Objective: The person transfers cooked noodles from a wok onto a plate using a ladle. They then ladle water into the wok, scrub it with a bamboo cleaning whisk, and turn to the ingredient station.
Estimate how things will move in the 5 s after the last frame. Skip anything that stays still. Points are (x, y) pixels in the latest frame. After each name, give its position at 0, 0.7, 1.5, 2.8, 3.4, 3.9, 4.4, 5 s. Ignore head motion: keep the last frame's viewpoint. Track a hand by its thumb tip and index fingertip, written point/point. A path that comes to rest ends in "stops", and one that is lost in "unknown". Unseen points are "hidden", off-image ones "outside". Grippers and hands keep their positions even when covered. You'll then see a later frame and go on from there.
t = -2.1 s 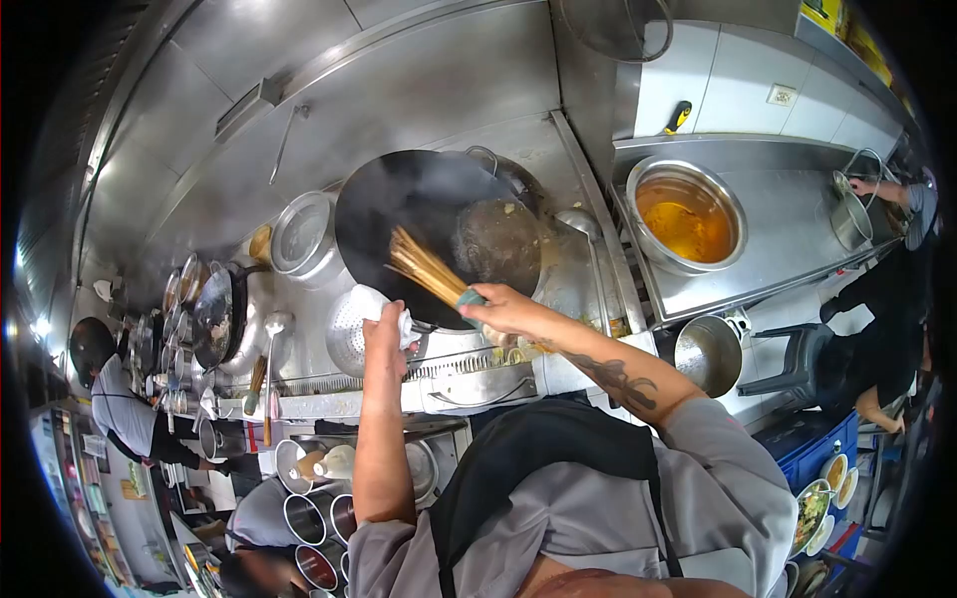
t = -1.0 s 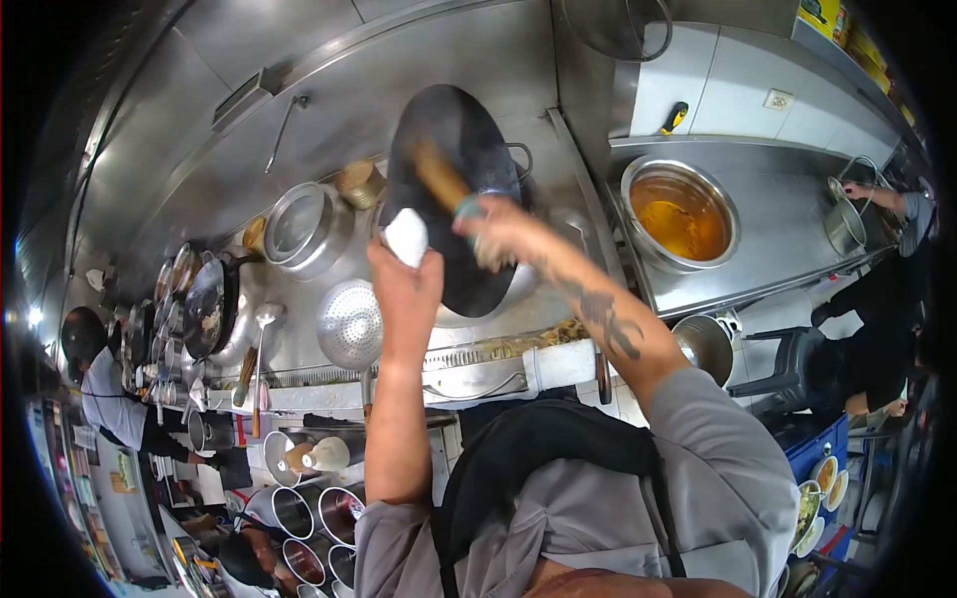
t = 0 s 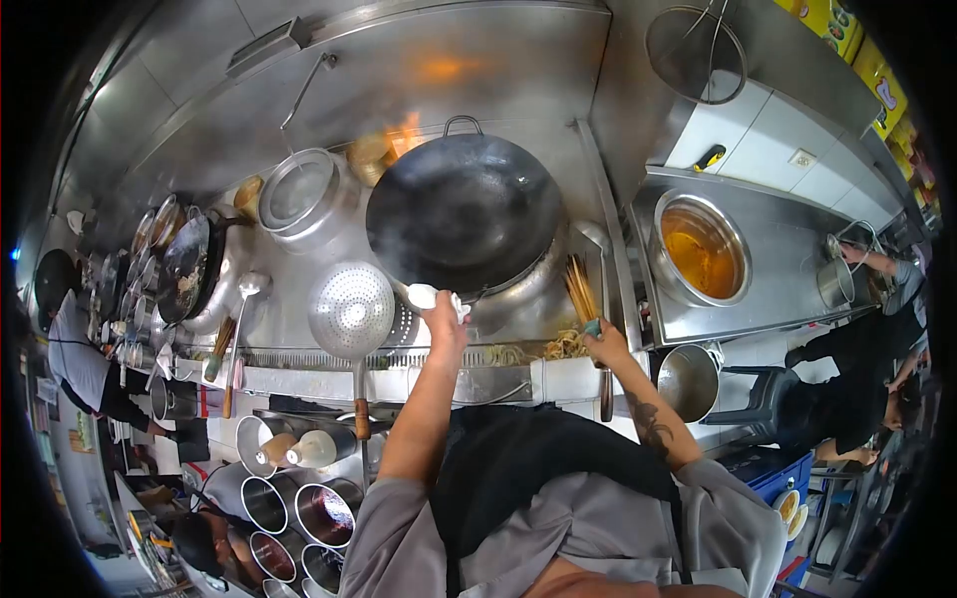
bamboo cleaning whisk: (585, 303) outside (445, 169) (502, 147) (529, 110) (515, 130) (515, 136) (521, 121)
right hand: (584, 336)/(595, 326) outside (453, 192)/(459, 183) (510, 175)/(522, 164) (526, 137)/(536, 133) (504, 166)/(518, 158) (514, 161)/(526, 151) (522, 149)/(532, 142)

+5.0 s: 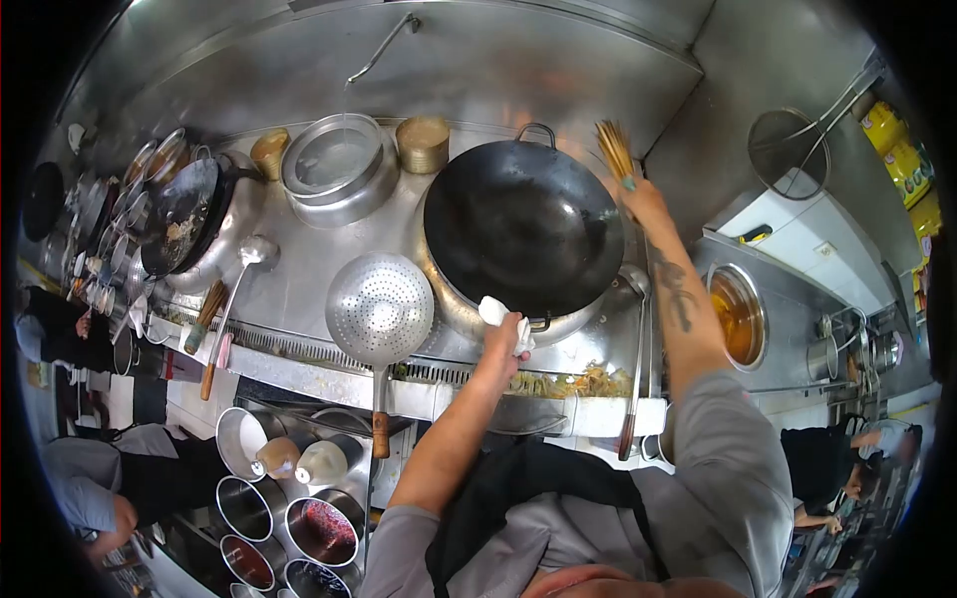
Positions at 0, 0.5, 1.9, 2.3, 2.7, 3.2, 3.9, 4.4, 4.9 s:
bamboo cleaning whisk: (618, 158) (609, 180) (730, 205) (619, 360) (599, 371) stops
small white cloth: (502, 318) (503, 322) (496, 326) (433, 385) (433, 390) (413, 388) (413, 396) stops
long steel ladle with wooden handle: (639, 356) (639, 356) (639, 356) (639, 356) (639, 356) hidden hidden (676, 347) (718, 334)
left hand: (519, 314)/(517, 318) (517, 311)/(519, 317) (511, 315)/(516, 327) (445, 399)/(422, 382) (441, 409)/(415, 383) (441, 419)/(410, 383) (517, 495)/(505, 484) (584, 468)/(582, 442) (574, 461)/(572, 436)
right hand: (616, 188)/(621, 182) (612, 211)/(622, 203) (725, 236)/(735, 229) (620, 383)/(626, 372) (605, 393)/(614, 378) (626, 383)/(642, 372) (658, 364)/(654, 358) (672, 413)/(672, 404) (704, 413)/(703, 403)

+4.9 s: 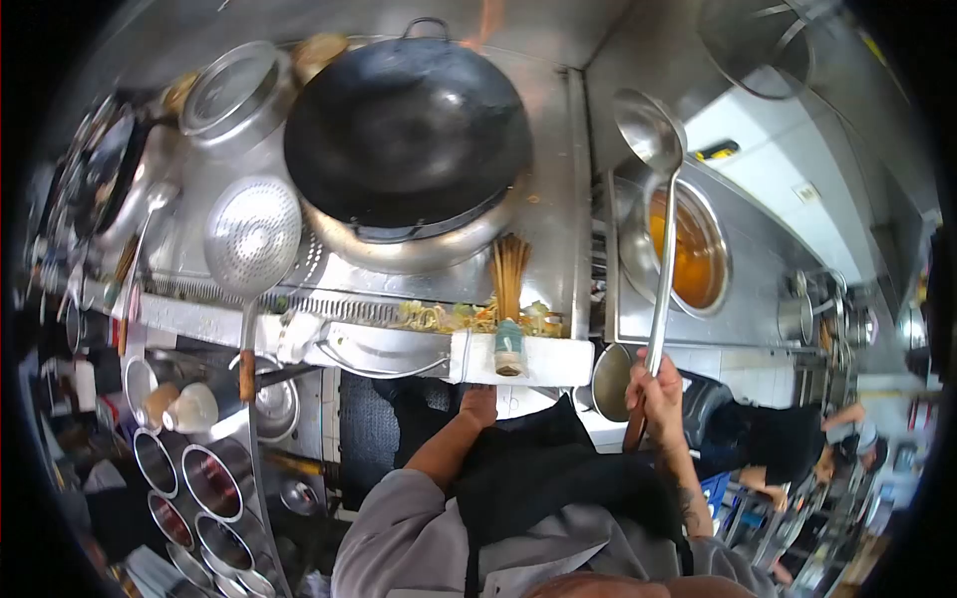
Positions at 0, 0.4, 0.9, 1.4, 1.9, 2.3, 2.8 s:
long steel ladle with wooden handle: (665, 262) (723, 337) (748, 365) (549, 262) (478, 202) (470, 204) (248, 516)
large pale towel: hidden hidden hidden (390, 360) (381, 370) (365, 347) (365, 347)
left hand: (492, 404)/(491, 375) (442, 397)/(435, 386) (346, 370)/(344, 362) (345, 380)/(345, 375) (342, 483)/(321, 473) outside outside
right hand: (639, 370)/(639, 355) (699, 402)/(698, 388) (730, 420)/(722, 399) (559, 339)/(551, 319) (503, 244)/(508, 243) (468, 224)/(462, 221) (337, 510)/(301, 505)

